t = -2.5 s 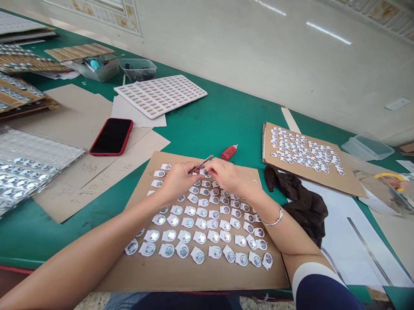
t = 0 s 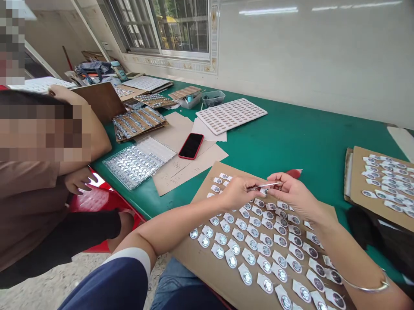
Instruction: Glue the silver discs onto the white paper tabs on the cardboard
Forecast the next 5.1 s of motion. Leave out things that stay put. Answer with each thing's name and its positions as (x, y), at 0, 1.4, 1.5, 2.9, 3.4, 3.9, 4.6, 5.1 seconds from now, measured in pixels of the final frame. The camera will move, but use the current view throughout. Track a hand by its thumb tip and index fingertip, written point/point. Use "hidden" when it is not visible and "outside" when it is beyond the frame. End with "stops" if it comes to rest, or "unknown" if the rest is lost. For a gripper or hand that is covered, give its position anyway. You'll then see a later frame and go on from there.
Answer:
metal tweezers: (264, 185) (247, 156) (244, 154) hidden (239, 150) (240, 149) (237, 158) (247, 171)
red glue bottle: (294, 174) (294, 174) (297, 174) (334, 175) (329, 174) (316, 177) (320, 176) (333, 167)
white paper tab with silver disc: (274, 184) (268, 194) stops
left hand: (266, 196)/(272, 189) (261, 168)/(258, 163) (260, 165)/(258, 161) unknown

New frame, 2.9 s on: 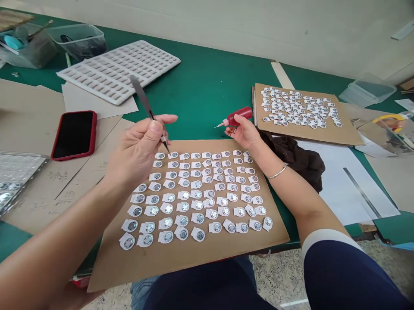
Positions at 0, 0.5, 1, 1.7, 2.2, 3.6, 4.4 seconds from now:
metal tweezers: hidden (123, 122) (120, 121) (132, 136) (155, 147) hidden hidden
red glue bottle: (238, 117) (236, 118) (231, 125) (233, 122) (238, 110) (206, 126) (206, 126)
right hand: (235, 115)/(231, 117) (229, 121)/(231, 113) (220, 131)/(224, 119) (229, 121)/(229, 119) (231, 108)/(229, 107) (209, 154)/(204, 154) (209, 153)/(204, 155)

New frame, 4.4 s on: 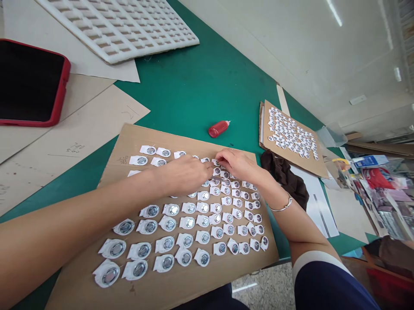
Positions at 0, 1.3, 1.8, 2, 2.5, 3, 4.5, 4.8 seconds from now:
metal tweezers: hidden hidden hidden hidden hidden hidden (178, 127) (219, 146)
red glue bottle: (218, 128) (218, 128) (218, 128) (218, 128) (218, 128) (218, 128) (284, 95) (326, 100)
left hand: (198, 173)/(208, 174) (200, 174)/(209, 175) (198, 174)/(208, 175) (197, 173)/(210, 173) (196, 171)/(202, 172) (200, 171)/(199, 175) (214, 142)/(206, 135) (234, 155)/(231, 153)
right hand: (222, 161)/(217, 162) (224, 161)/(219, 163) (223, 162)/(218, 163) (222, 161)/(218, 162) (225, 159)/(222, 159) (224, 160)/(221, 161) (288, 99)/(285, 91) (363, 92)/(320, 91)

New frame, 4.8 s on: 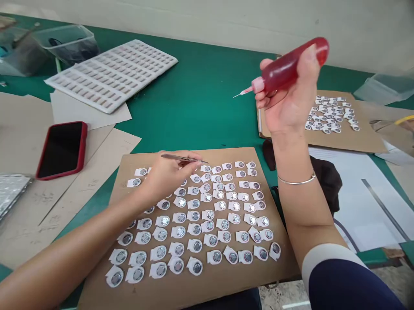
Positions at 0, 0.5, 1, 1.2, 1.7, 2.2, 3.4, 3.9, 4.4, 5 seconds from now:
metal tweezers: (184, 158) (190, 166) (191, 167) (193, 168) (197, 191) (201, 207) (206, 207) (206, 208) (206, 207) (203, 206)
red glue bottle: (289, 68) (322, 59) (324, 61) (321, 63) (259, 87) (220, 138) (211, 150) (212, 149) stops
left hand: (201, 163)/(202, 161) (200, 167)/(204, 166) (202, 168)/(205, 169) (202, 169)/(206, 169) (199, 181)/(205, 184) (199, 187)/(206, 189) (201, 189)/(207, 187) (202, 189)/(207, 187) (202, 188)/(208, 186) (200, 186)/(206, 188)
right hand: (321, 42)/(269, 65) (364, 32)/(313, 50) (374, 33)/(319, 52) (369, 31)/(311, 56) (269, 62)/(249, 83) (206, 137)/(211, 142) (194, 153)/(204, 154) (194, 152)/(206, 154) (195, 151)/(207, 153) (196, 148)/(206, 151)

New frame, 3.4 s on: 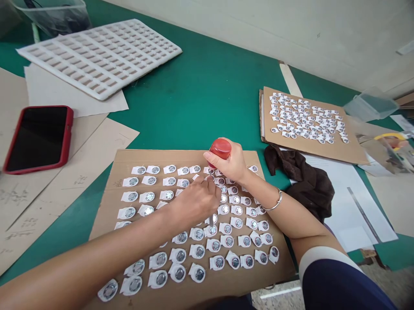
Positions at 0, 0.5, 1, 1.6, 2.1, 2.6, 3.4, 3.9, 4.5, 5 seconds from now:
metal tweezers: (211, 211) (211, 212) (211, 211) (208, 210) (204, 205) (201, 191) (196, 168) stops
red glue bottle: (219, 152) (220, 151) (222, 149) (223, 147) (225, 146) (224, 147) (247, 163) (241, 167) stops
right hand: (204, 155)/(214, 156) (204, 154)/(215, 156) (206, 153)/(217, 155) (207, 150)/(216, 153) (209, 149)/(217, 151) (209, 150)/(216, 150) (234, 162)/(238, 157) (225, 168)/(231, 162) (223, 172)/(229, 165) (223, 171)/(229, 164)

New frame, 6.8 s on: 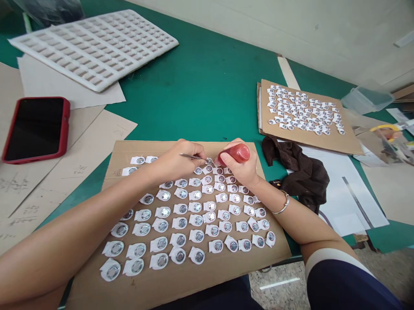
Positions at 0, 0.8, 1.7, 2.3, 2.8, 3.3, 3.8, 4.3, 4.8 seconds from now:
metal tweezers: (193, 157) (193, 156) (202, 150) (200, 150) (201, 153) (203, 154) (204, 154) (205, 155) (222, 120)
red glue bottle: (235, 154) (234, 153) (273, 129) (268, 131) stops
left hand: (204, 160)/(204, 166) (204, 160)/(204, 165) (212, 162)/(210, 164) (211, 160)/(209, 162) (210, 161)/(209, 164) (210, 162)/(210, 164) (212, 161)/(212, 165) (211, 162)/(210, 165) (223, 134)/(211, 147)
right hand: (221, 156)/(225, 152) (222, 153)/(227, 149) (293, 117)/(273, 126) (285, 119)/(270, 125) stops

